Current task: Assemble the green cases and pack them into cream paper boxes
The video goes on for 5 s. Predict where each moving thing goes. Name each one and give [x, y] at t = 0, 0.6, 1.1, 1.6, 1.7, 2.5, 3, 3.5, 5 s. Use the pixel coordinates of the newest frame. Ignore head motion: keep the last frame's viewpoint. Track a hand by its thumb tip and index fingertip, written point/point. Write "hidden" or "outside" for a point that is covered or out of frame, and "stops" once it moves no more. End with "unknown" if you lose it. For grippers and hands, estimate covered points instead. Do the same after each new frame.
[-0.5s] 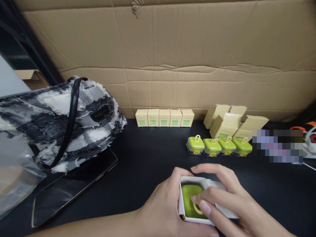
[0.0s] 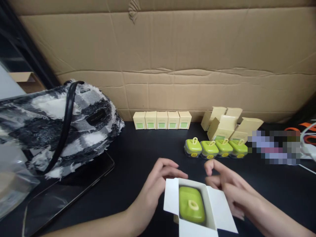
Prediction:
cream paper box: [195, 209] [195, 207] [195, 205] [196, 203] [196, 203] [195, 203] [206, 107] [209, 110] [196, 121]
cream paper box: [210, 118] [210, 118] [210, 118] [210, 118] [210, 118] [210, 118] [210, 118] [210, 118] [208, 104]
left hand: [170, 175]/[176, 170] [188, 203]/[181, 206] unknown
right hand: [211, 187]/[209, 176] [206, 220]/[201, 212] unknown

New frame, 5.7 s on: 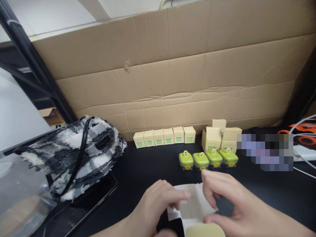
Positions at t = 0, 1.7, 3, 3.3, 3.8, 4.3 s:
cream paper box: [194, 212] [188, 217] [193, 222] [192, 222] [186, 214] [187, 211]
green case with loop: [186, 160] [186, 160] [182, 208] [180, 208] [176, 209] [178, 207]
left hand: outside/[193, 199] outside/[185, 182] outside/[181, 197] outside/[182, 197] [158, 181]/[168, 179] [168, 193]/[178, 189]

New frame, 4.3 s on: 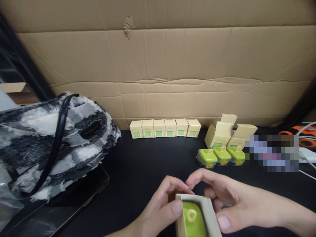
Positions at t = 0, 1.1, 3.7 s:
left hand: [182, 203]/[189, 194] [190, 233]/[186, 218] unknown
right hand: outside/[191, 193] [208, 230]/[196, 200] [204, 219]/[197, 227]

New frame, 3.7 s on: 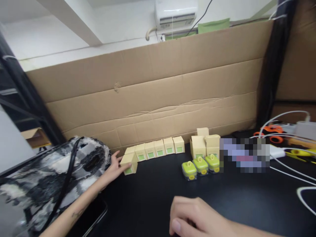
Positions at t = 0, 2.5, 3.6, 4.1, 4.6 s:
cream paper box: [198, 147] [191, 235] outside outside outside
green case with loop: [189, 170] [189, 170] [189, 173] [188, 175] [180, 225]
right hand: [172, 220]/[174, 233] outside/[195, 235] [185, 176]/[188, 171] [181, 184]/[175, 165] outside/[164, 209]

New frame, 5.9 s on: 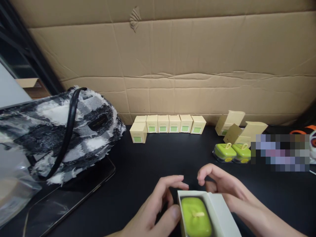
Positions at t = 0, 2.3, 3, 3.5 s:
cream paper box: [198, 215] [196, 212] [194, 214] [162, 148]
right hand: [208, 192]/[201, 185] [203, 211]/[191, 196] outside/[192, 195] [206, 182]/[192, 164]

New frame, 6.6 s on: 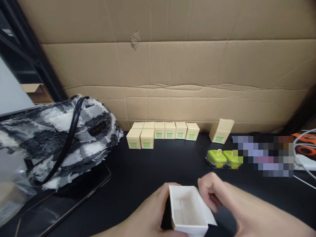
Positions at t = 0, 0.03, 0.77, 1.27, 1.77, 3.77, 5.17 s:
cream paper box: [189, 210] [189, 210] [189, 212] [191, 211] [190, 215] [189, 210] [163, 138]
green case with loop: [216, 158] [216, 158] [209, 160] [204, 166] [190, 208] hidden hidden
left hand: outside/[184, 191] outside/[184, 193] outside/[184, 196] outside/[184, 196] outside/[187, 193] outside/[183, 192] [164, 139]/[165, 133]
right hand: [206, 235]/[213, 208] [207, 224]/[213, 202] [210, 153]/[212, 158] [209, 177]/[211, 157] [194, 224]/[189, 196] [195, 202]/[188, 192] [205, 169]/[187, 169]

